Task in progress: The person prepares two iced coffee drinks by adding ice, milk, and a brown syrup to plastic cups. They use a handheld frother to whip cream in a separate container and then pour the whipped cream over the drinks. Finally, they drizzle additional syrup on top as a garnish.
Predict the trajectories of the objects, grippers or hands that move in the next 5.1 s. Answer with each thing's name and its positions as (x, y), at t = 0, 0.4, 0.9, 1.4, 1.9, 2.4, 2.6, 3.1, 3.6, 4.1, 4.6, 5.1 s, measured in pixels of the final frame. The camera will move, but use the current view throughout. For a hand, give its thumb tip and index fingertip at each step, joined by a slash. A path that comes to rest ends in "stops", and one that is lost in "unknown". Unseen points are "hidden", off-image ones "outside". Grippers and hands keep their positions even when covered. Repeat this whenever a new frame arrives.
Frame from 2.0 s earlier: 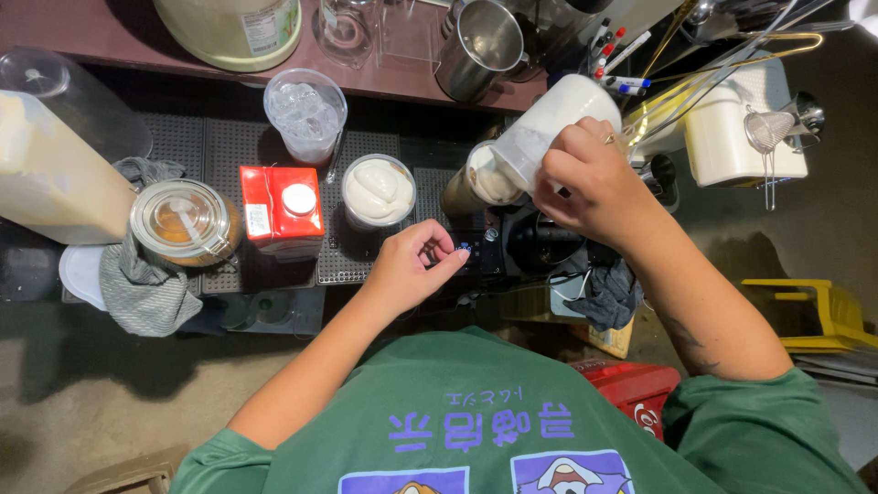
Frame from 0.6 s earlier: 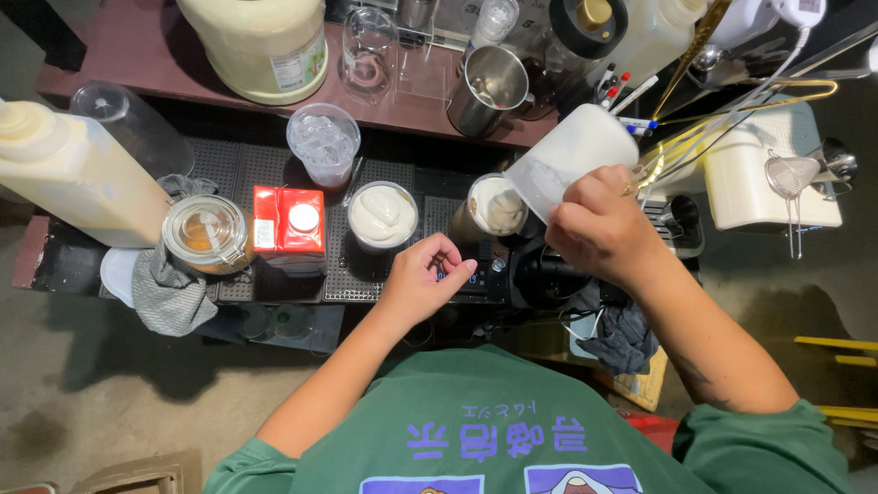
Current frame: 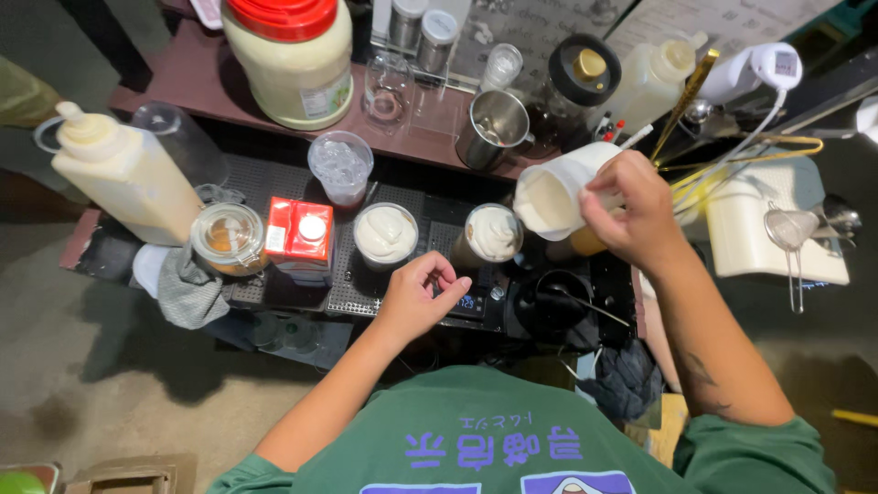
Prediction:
translucent plastic measuring pitcher: (565, 192) (555, 188) (553, 189) (547, 192) (562, 179) (444, 274) (417, 309) (348, 287) (454, 38) (468, 43) (452, 62) (452, 62)
left hand: (466, 283)/(451, 283) (467, 283)/(450, 282) (467, 288)/(451, 289) (468, 291)/(451, 291) (472, 296)/(453, 293) (466, 333)/(407, 279) (447, 362)/(386, 303) (325, 338)/(294, 242) (155, 224)/(163, 220) (146, 214)/(176, 235) (208, 261)/(219, 264) (337, 403)/(334, 416)
right hand: (584, 194)/(598, 190) (559, 148)/(572, 139) (541, 124)/(552, 128) (538, 147)/(544, 161) (564, 166)/(548, 168) (467, 244)/(446, 226) (448, 270)/(432, 268) (419, 301)/(403, 293) (463, 100)/(475, 102) (475, 85)/(483, 101) (462, 133)/(490, 116) (473, 367)/(467, 356)

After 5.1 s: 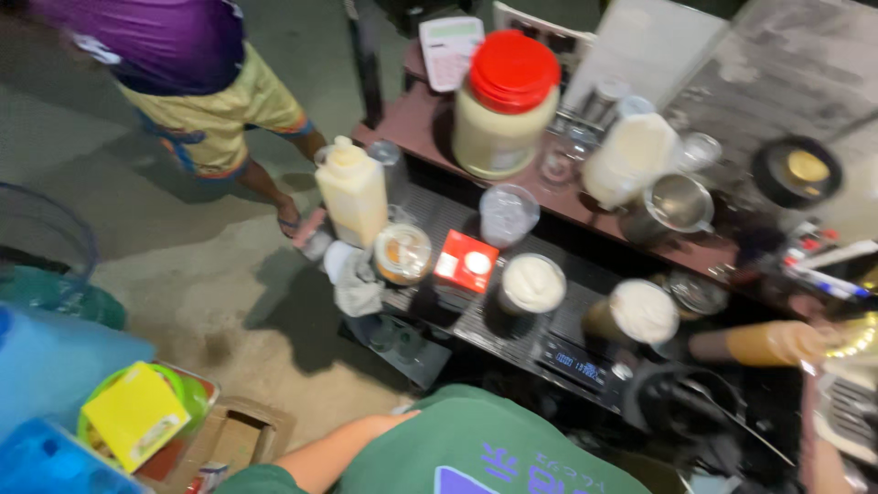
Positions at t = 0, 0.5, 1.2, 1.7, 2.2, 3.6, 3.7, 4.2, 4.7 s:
amber caramel syrup squeeze bottle: (761, 343) (761, 343) (761, 316) (836, 410) (845, 437) (552, 183) (551, 187) (558, 189) (567, 196)
red and blue milk carton: (465, 270) (465, 270) (465, 270) (465, 270) (465, 270) (397, 196) (406, 202) (418, 223) (418, 223)
left hand: (418, 430)/(412, 442) (509, 374)/(491, 341) (606, 364)/(563, 303) (802, 445)/(810, 372) (793, 452)/(865, 400) (418, 215)/(367, 168) (424, 222)/(374, 174) (459, 284)/(416, 233) (438, 289)/(435, 259)
right hand: (563, 437)/(557, 423) (711, 409)/(702, 385) (720, 320)/(762, 309) (841, 412)/(848, 386) (860, 442)/(802, 399) (506, 226)/(539, 198) (506, 226)/(538, 200) (512, 227)/(554, 190) (519, 234)/(551, 206)

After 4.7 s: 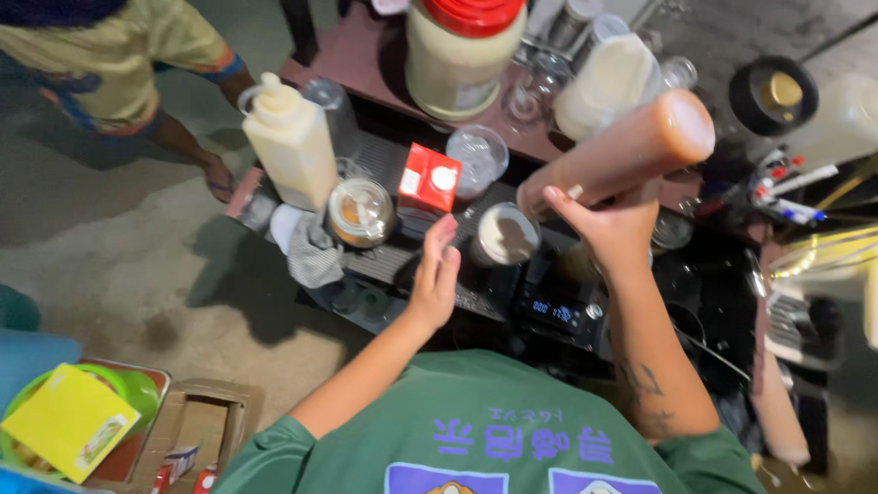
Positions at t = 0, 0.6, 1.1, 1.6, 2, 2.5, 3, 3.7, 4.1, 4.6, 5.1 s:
amber caramel syrup squeeze bottle: (617, 155) (589, 155) (578, 155) (606, 147) (567, 169) (643, 165) (705, 229) (743, 285) (715, 278) (710, 270) (710, 270)
left hand: (454, 249)/(448, 217) (453, 228)/(457, 203) (453, 226)/(460, 203) (461, 228)/(463, 205) (462, 228)/(464, 205) (457, 236)/(460, 209) (632, 269)/(649, 170) (769, 321)/(786, 281) (735, 305)/(733, 270) (675, 372)/(683, 340) (538, 392)/(536, 376)
right hand: (551, 194)/(586, 166) (531, 185)/(590, 145) (522, 183)/(581, 144) (547, 176)/(607, 139) (522, 191)/(584, 147) (593, 181)/(636, 158) (783, 233)/(715, 200) (835, 308)/(837, 302) (771, 283)/(770, 276) (803, 309)/(814, 280) (616, 440)/(597, 403)

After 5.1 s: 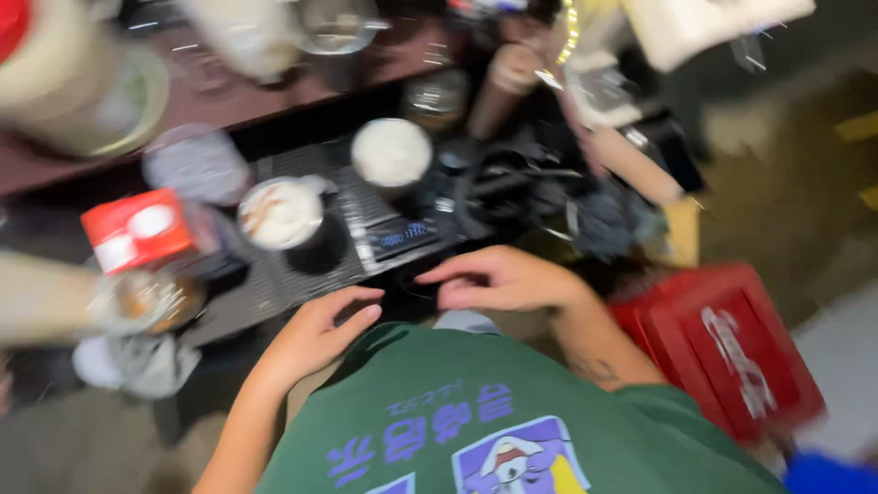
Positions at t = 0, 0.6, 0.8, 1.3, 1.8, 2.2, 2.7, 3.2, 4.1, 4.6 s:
pale brown sauce squeeze bottle: (632, 165) (617, 164) (622, 164) (570, 99) (209, 21) (147, 41) (137, 54) (160, 26) (167, 25) (175, 23)
left hand: (372, 313)/(377, 296) (540, 269)/(537, 263) (580, 245)/(573, 240) (544, 91)/(515, 77) (183, 135)/(161, 88) (187, 170)/(161, 133) (180, 175)/(163, 143) (200, 154)/(186, 124) (197, 151)/(193, 126) (208, 149)/(208, 127)
right hand: (460, 299)/(433, 279) (613, 196)/(631, 163) (612, 198)/(630, 179) (586, 135)/(541, 129) (218, 121)/(221, 37) (170, 105)/(183, 47) (160, 120)/(167, 49) (181, 95)/(192, 30) (183, 97)/(197, 31) (189, 98)/(207, 34)

